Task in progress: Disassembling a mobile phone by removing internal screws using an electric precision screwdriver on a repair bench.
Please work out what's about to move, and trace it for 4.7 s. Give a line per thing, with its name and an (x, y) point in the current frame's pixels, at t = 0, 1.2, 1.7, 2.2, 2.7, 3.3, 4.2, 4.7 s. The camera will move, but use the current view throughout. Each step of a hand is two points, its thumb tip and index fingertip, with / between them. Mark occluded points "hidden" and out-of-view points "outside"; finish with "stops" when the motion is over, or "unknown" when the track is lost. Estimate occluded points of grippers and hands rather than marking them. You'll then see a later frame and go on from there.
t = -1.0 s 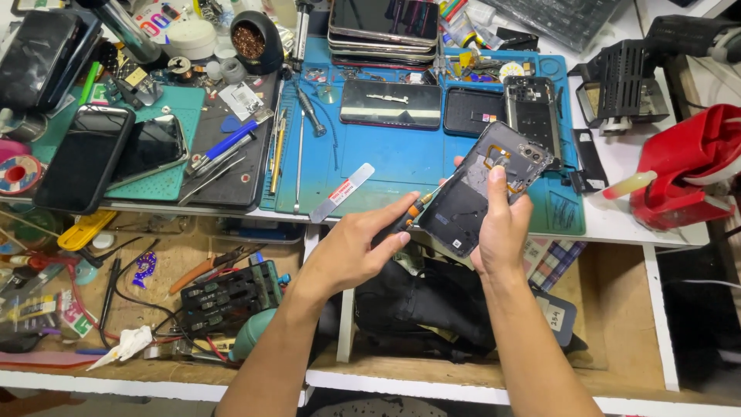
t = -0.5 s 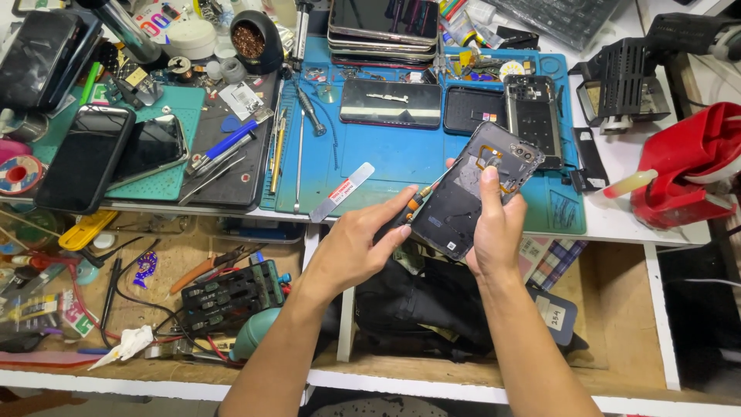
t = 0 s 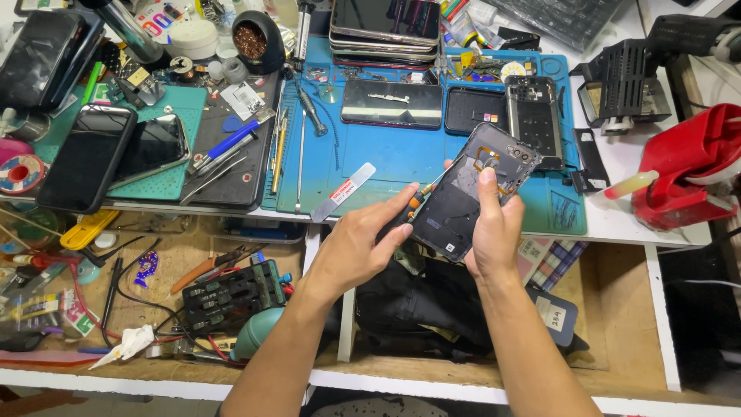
black and orange electric screwdriver: (405, 210) (400, 207) (394, 205) (403, 213) (402, 215) (403, 212) (405, 209) (371, 188)
left hand: (409, 230)/(419, 187) (397, 228)/(410, 186) (396, 226)/(406, 181) (404, 233)/(417, 190) (403, 233)/(416, 190) (405, 231)/(416, 189) (406, 228)/(416, 185) (376, 203)/(379, 159)

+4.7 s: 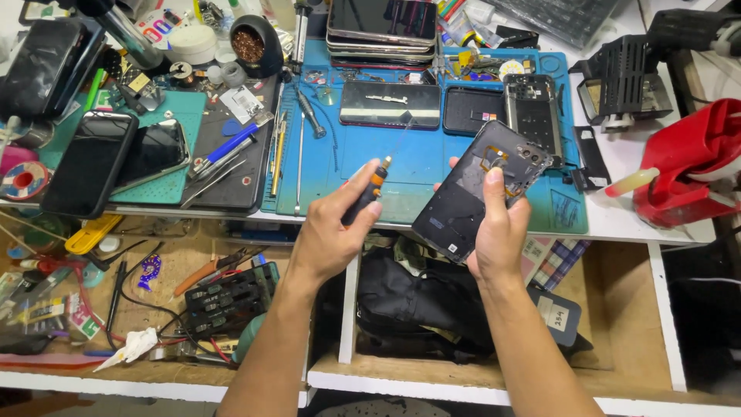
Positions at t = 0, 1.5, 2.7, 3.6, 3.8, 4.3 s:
black phone back cover: (480, 191) (464, 198) (468, 197) (469, 198) (465, 198) (455, 202)
black and orange electric screwdriver: (369, 191) (400, 208) (398, 211) (376, 196) (398, 212) (395, 205)
left hand: (375, 206)/(377, 162) (406, 227)/(410, 186) (401, 233)/(409, 188) (383, 210)/(385, 164) (405, 232)/(411, 186) (401, 224)/(406, 179)
right hand: (493, 171)/(470, 164) (471, 164)/(451, 186) (473, 173)/(453, 170) (477, 175)/(450, 174) (469, 166)/(449, 176) (458, 168)/(438, 180)

